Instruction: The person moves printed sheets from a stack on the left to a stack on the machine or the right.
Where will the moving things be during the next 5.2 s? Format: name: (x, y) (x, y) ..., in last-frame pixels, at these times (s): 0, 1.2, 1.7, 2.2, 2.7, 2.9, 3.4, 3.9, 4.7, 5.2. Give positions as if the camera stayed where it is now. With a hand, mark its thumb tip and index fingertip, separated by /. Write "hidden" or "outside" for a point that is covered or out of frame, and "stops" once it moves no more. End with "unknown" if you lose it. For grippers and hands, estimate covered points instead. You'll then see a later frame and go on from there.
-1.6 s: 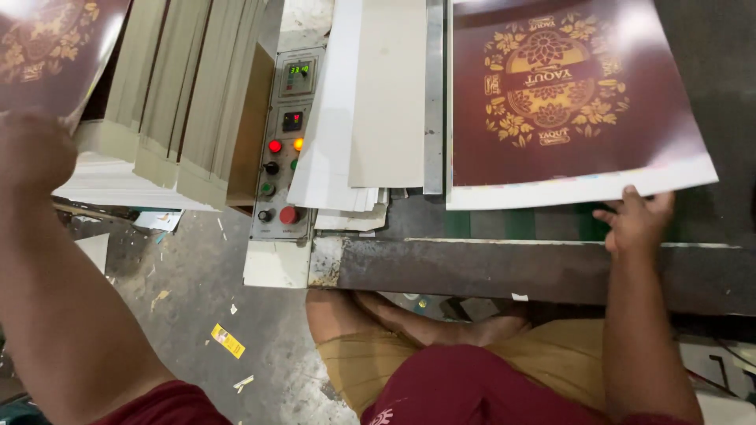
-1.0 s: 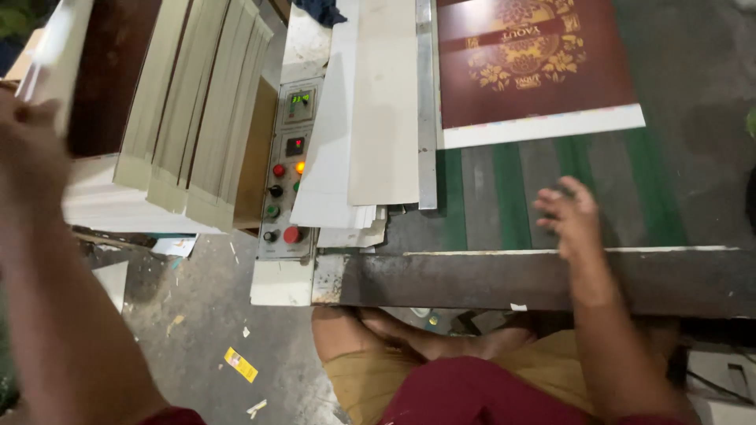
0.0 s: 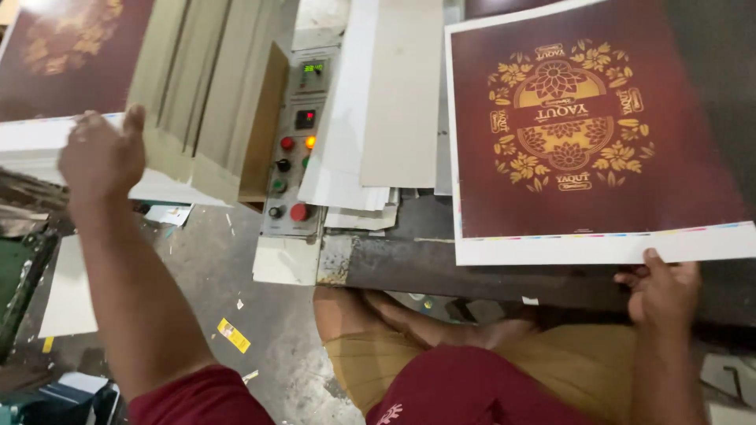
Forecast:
maroon and gold printed sheet: (562, 116) (584, 22) (584, 22) (584, 22) hidden hidden hidden hidden hidden hidden
maroon and gold printed sheet: (71, 33) (222, 72) (440, 110) (572, 136) (580, 96) (570, 74) (568, 15) (568, 15) (568, 15) hidden
maroon and gold printed sheet: hidden (87, 54) (87, 54) (87, 54) (122, 34) (164, 68) (378, 134) (506, 159) (587, 118) (596, 33)
maroon and gold printed sheet: hidden hidden hidden hidden hidden (87, 29) (87, 29) (87, 29) (88, 14) (178, 98)
left hand: (135, 109)/(91, 116) (288, 133)/(298, 130) (373, 160)/(374, 149) (143, 134)/(96, 128) (144, 124)/(142, 135) (210, 136)/(208, 159) (513, 214)/(491, 215) (187, 129)/(135, 122) (70, 98)/(63, 112) (308, 191)/(310, 197)
right hand: (648, 250)/(663, 236) (501, 220)/(500, 203) (530, 229)/(532, 216) (660, 274)/(668, 266) (649, 202)/(653, 191) (638, 186)/(638, 177) (447, 267)/(448, 248) (613, 272)/(619, 253) (622, 236)/(633, 225) (561, 231)/(564, 215)

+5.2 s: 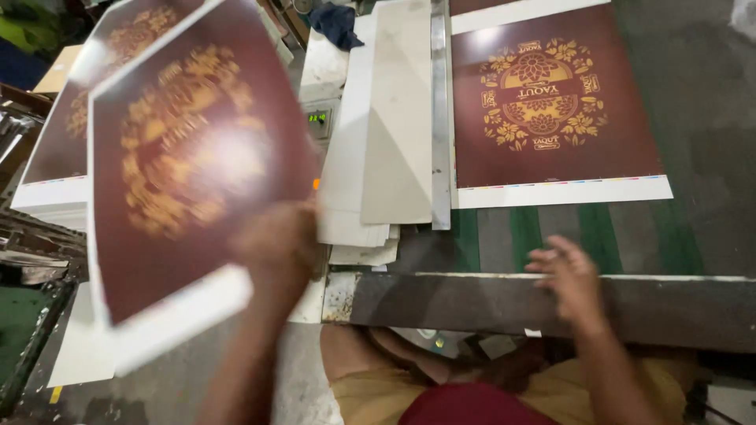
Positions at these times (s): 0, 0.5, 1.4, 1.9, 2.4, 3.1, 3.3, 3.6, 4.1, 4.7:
maroon and gold printed sheet: (189, 139) (364, 167) (569, 181) (541, 131) (519, 43) (519, 43) (519, 43) (519, 43) hidden hidden
maroon and gold printed sheet: (124, 41) (124, 41) (124, 41) (104, 88) (133, 84) (356, 146) (443, 160) (533, 164) (545, 138) (524, 76)
maroon and gold printed sheet: hidden hidden hidden hidden hidden (109, 78) (109, 78) (109, 78) (103, 90) (205, 145)
left hand: (303, 220)/(305, 225) (464, 272)/(452, 265) (134, 176)/(121, 182) (114, 178)/(108, 189) (127, 175)/(112, 185) (457, 263)/(445, 242) (269, 180)/(272, 162) (152, 167)/(105, 163) (120, 154)/(107, 174) (329, 199)/(329, 203)
right hand: (549, 253)/(551, 238) (459, 286)/(453, 269) (686, 335)/(690, 322) (618, 234)/(618, 224) (602, 297)/(595, 280) (442, 268)/(443, 251) (540, 263)/(542, 251) (634, 287)/(647, 272) (632, 233)/(639, 220) (478, 247)/(480, 230)

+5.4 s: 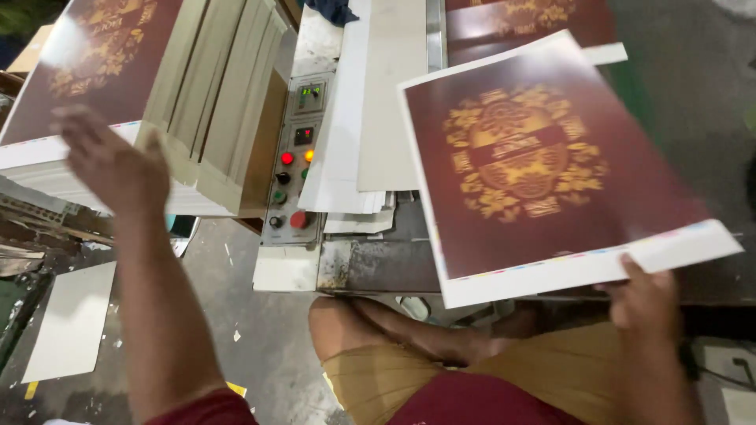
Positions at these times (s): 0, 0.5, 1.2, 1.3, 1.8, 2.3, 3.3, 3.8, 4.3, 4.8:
maroon and gold printed sheet: (520, 151) (562, 125) (545, 37) (545, 37) (545, 37) (545, 37) hidden hidden hidden hidden
maroon and gold printed sheet: (104, 41) (107, 44) (109, 46) (162, 50) (414, 104) (571, 157) (562, 52) (562, 52) (562, 52) hidden
maroon and gold printed sheet: hidden hidden hidden (114, 41) (114, 41) (114, 41) (106, 42) (218, 53) (450, 115) (555, 132)
right hand: (621, 256)/(633, 241) (644, 239)/(660, 221) (561, 250)/(558, 232) (517, 258)/(511, 239) (484, 252)/(481, 242) (670, 306)/(677, 296) (627, 275)/(619, 261) (467, 244)/(462, 221) (532, 237)/(536, 227) (653, 258)/(664, 247)

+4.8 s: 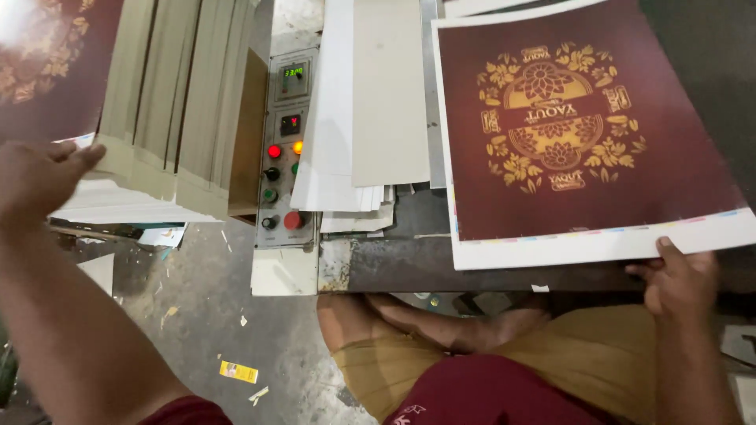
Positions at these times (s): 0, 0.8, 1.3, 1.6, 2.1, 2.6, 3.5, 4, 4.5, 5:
maroon and gold printed sheet: (553, 116) (538, 43) outside outside outside hidden hidden hidden hidden hidden
maroon and gold printed sheet: (41, 41) (40, 47) (55, 59) (282, 83) (527, 113) (539, 96) outside stops
maroon and gold printed sheet: hidden hidden (25, 43) (25, 43) (25, 43) (45, 60) (289, 172) (513, 119) (532, 112) (535, 73)
left hand: (96, 147)/(73, 157) (70, 170)/(64, 175) (137, 141)/(142, 160) (449, 215)/(442, 208) (98, 147)/(27, 143) (90, 166)/(74, 176) (454, 241)/(443, 248) (134, 167)/(72, 157) (94, 172)/(79, 174) (60, 179)/(60, 189)
right hand: (660, 239)/(671, 226) (617, 128)/(619, 120) (524, 200)/(520, 186) (409, 259)/(406, 224) (614, 233)/(621, 223) (610, 196)/(616, 188) (419, 283)/(413, 251) (615, 241)/(623, 234) (625, 224)/(639, 206) (610, 164)/(623, 151)

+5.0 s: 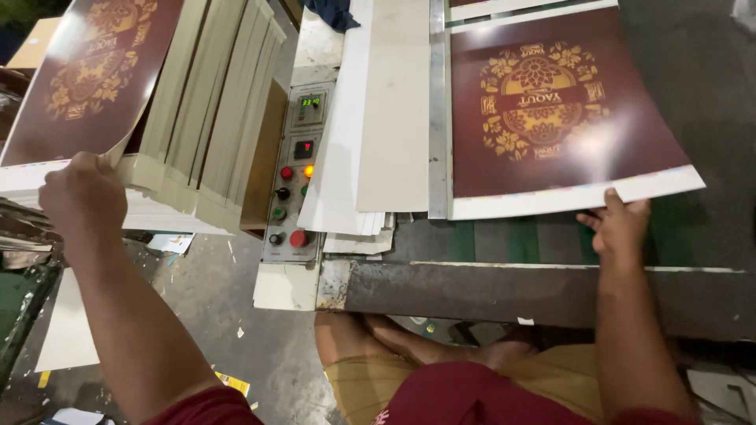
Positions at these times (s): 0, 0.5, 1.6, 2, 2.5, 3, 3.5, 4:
maroon and gold printed sheet: (541, 99) (515, 57) (515, 57) hidden hidden hidden hidden hidden
maroon and gold printed sheet: (97, 57) (152, 73) (544, 145) (556, 129) (523, 43) (523, 43) (523, 43) hidden
maroon and gold printed sheet: hidden (97, 101) (97, 101) (124, 72) (265, 133) (383, 144) (547, 157) (549, 136)
left hand: (100, 168)/(98, 178) (208, 133)/(210, 150) (128, 161)/(103, 168) (71, 136)/(71, 142) (305, 184)/(299, 193) (437, 217)/(422, 200) (149, 158)/(118, 174) (91, 147)/(87, 154)
right hand: (611, 190)/(624, 179) (514, 217)/(518, 201) (636, 262)/(650, 249) (619, 234)/(633, 221) (562, 211)/(573, 200) (482, 254)/(481, 249) (639, 273)/(652, 259) (608, 240)/(615, 231)

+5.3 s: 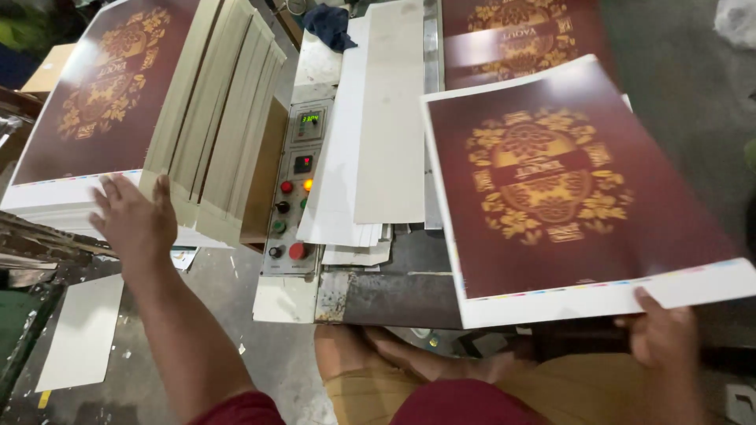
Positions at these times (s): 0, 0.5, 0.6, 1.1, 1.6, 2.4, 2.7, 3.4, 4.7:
maroon and gold printed sheet: (543, 171) (557, 169) (547, 161) (538, 126) (504, 55) (504, 55) (504, 55) hidden hidden
maroon and gold printed sheet: (112, 73) (138, 88) (131, 89) (121, 87) (300, 154) (513, 171) (553, 178) (539, 111) (532, 31)
maroon and gold printed sheet: hidden hidden hidden (106, 88) (106, 88) (106, 88) (106, 88) (121, 83) (477, 141)
left hand: (158, 177)/(108, 173) (123, 173)/(117, 183) (118, 177)/(116, 187) (109, 172)/(113, 182) (442, 233)/(432, 248) (146, 183)/(111, 191) (146, 180)/(126, 181) (97, 189)/(97, 196) (208, 169)/(167, 154)
right hand: (637, 289)/(646, 281) (625, 285)/(632, 274) (617, 271)/(623, 263) (602, 221)/(603, 216) (436, 291)/(435, 261) (622, 290)/(632, 274) (656, 308)/(670, 295) (599, 207)/(612, 195) (563, 259)/(580, 240)

